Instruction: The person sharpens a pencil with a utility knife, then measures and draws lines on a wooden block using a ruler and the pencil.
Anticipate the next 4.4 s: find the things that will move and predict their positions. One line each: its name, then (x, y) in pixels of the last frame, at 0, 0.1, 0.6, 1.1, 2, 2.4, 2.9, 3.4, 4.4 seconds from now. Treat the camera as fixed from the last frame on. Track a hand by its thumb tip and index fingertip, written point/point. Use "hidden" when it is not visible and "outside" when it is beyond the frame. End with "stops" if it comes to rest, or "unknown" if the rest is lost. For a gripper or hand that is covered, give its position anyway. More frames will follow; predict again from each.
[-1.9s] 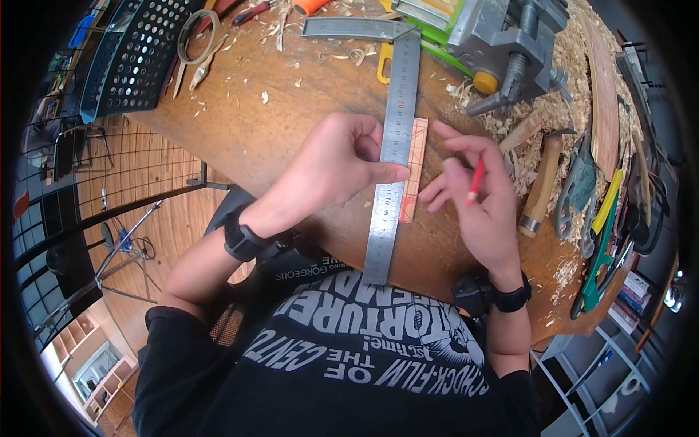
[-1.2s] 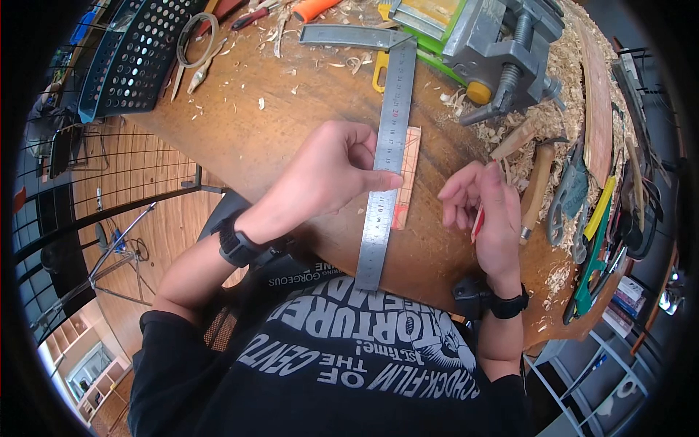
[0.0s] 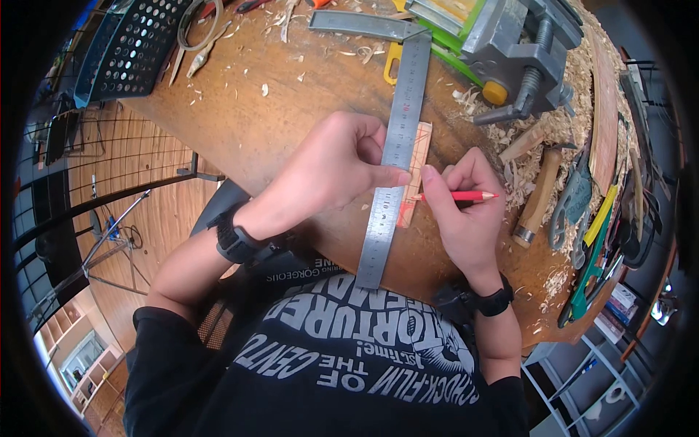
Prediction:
red pencil: (455, 197) (450, 200) (450, 200) (503, 175) (447, 197) stops
right hand: (425, 172)/(448, 196) (421, 173)/(446, 197) (421, 175)/(447, 195) (503, 157)/(465, 157) (415, 171)/(439, 195) (419, 172)/(441, 195) (421, 178)/(441, 200) (422, 169)/(443, 196) (414, 176)/(438, 197)

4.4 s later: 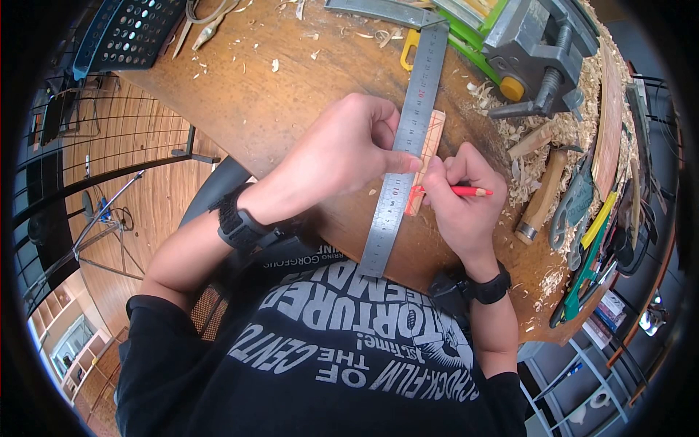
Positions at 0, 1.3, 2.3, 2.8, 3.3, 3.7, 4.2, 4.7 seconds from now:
red pencil: (454, 190) (457, 184) (459, 183) (460, 179) (458, 185) (458, 189) (488, 160) (476, 133)
right hand: (426, 164)/(449, 187) (426, 156)/(448, 186) (424, 154)/(447, 184) (425, 153)/(448, 180) (423, 157)/(449, 186) (427, 154)/(449, 187) (480, 125)/(476, 145) (460, 96)/(453, 123)

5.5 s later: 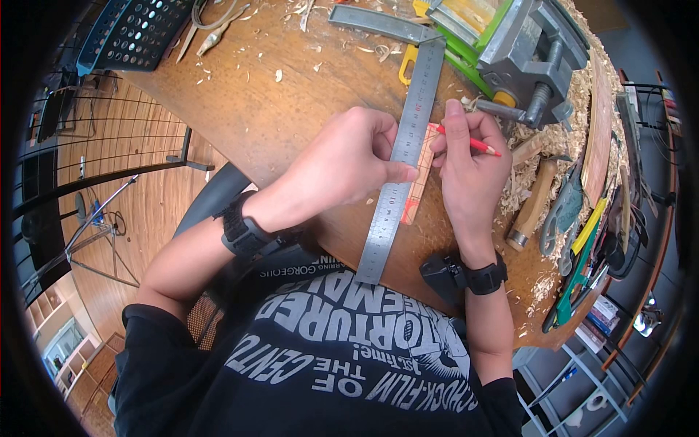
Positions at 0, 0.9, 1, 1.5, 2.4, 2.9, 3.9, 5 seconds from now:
red pencil: (466, 140) (461, 152) (463, 149) (456, 163) (459, 173) (458, 179) (453, 192) (468, 143)
right hand: (454, 106)/(444, 134) (443, 119)/(444, 155) (446, 115)/(445, 151) (432, 132)/(442, 169) (436, 143)/(440, 179) (438, 148)/(436, 182) (439, 166)/(435, 192) (452, 110)/(448, 142)

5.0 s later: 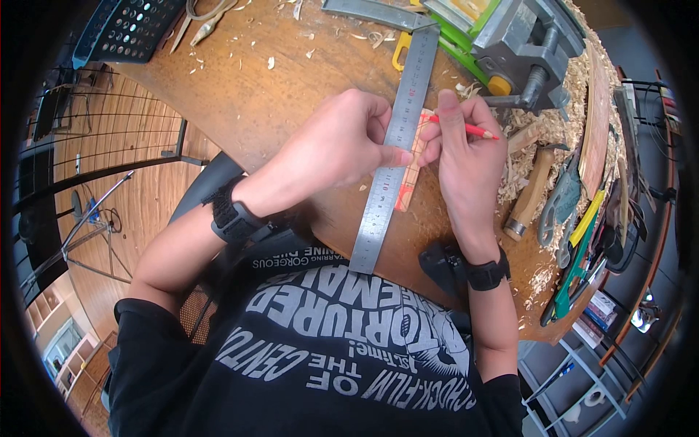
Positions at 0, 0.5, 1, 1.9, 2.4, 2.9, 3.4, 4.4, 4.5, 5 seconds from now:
red pencil: (463, 127) (461, 123) (462, 123) (461, 126) (458, 145) (453, 163) (448, 177) (445, 188) (445, 188) (456, 183)
right hand: (446, 93)/(442, 126) (444, 88)/(442, 123) (444, 86)/(442, 123) (447, 89)/(443, 127) (445, 108)/(441, 147) (440, 129)/(436, 167) (441, 144)/(435, 180) (432, 156)/(427, 192) (432, 156)/(427, 192) (452, 148)/(437, 181)

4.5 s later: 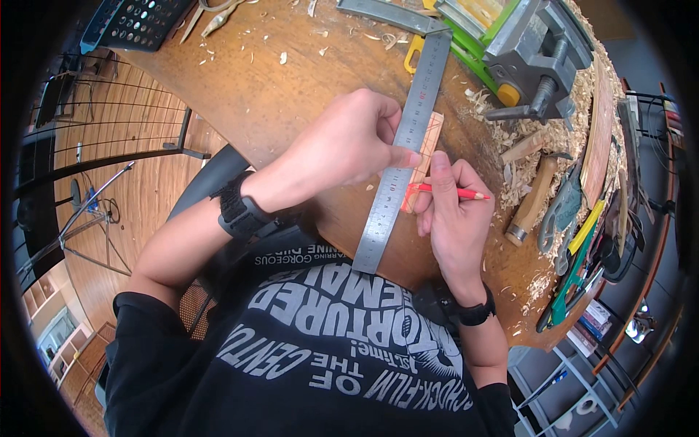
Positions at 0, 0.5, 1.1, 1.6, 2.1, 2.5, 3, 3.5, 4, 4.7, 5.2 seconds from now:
steel try square: (411, 130) (411, 130) (385, 117) (360, 99) (376, 111) stops
red pencil: (452, 191) (463, 187) (500, 173) (504, 178) (505, 177) (459, 189) (463, 191) (456, 194) (453, 198) stops
left hand: (415, 157)/(392, 149) (414, 158)/(394, 149) (387, 139)/(371, 126) (366, 125)/(351, 111) (379, 140)/(362, 127) (385, 135)/(368, 121) (377, 129)/(352, 104) (444, 122)/(446, 102) (429, 122)/(430, 105) stops
right hand: (441, 159)/(433, 194) (460, 152)/(444, 184) (511, 140)/(493, 159) (516, 143)/(499, 171) (510, 141)/(497, 167) (431, 157)/(451, 184) (436, 160)/(450, 185) (433, 162)/(454, 192) stops

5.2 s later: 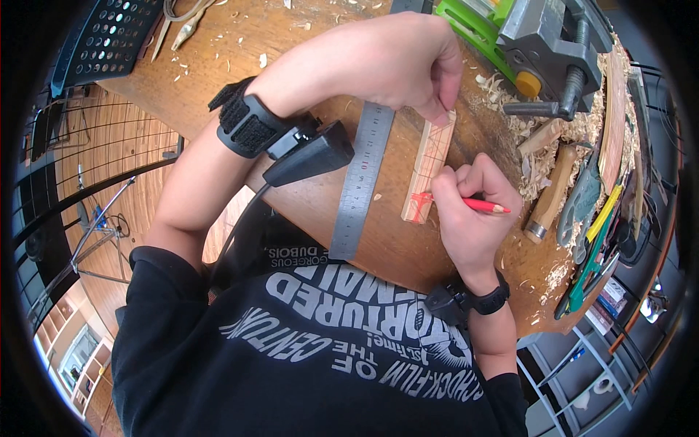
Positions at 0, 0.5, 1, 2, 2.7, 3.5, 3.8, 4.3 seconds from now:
red pencil: (465, 202) (465, 202) (466, 202) (532, 190) stops
left hand: (439, 116)/(439, 99) (438, 118)/(439, 104) (437, 117)/(438, 103) (475, 66)/(448, 63) (346, 43)/(289, 67) (352, 82)/(312, 107) (348, 84)/(316, 103) (349, 84)/(319, 99)
right hand: (444, 169)/(466, 202) (444, 169)/(466, 202) (443, 170)/(465, 202) (549, 153)/(530, 178) (531, 142)/(518, 180) stops

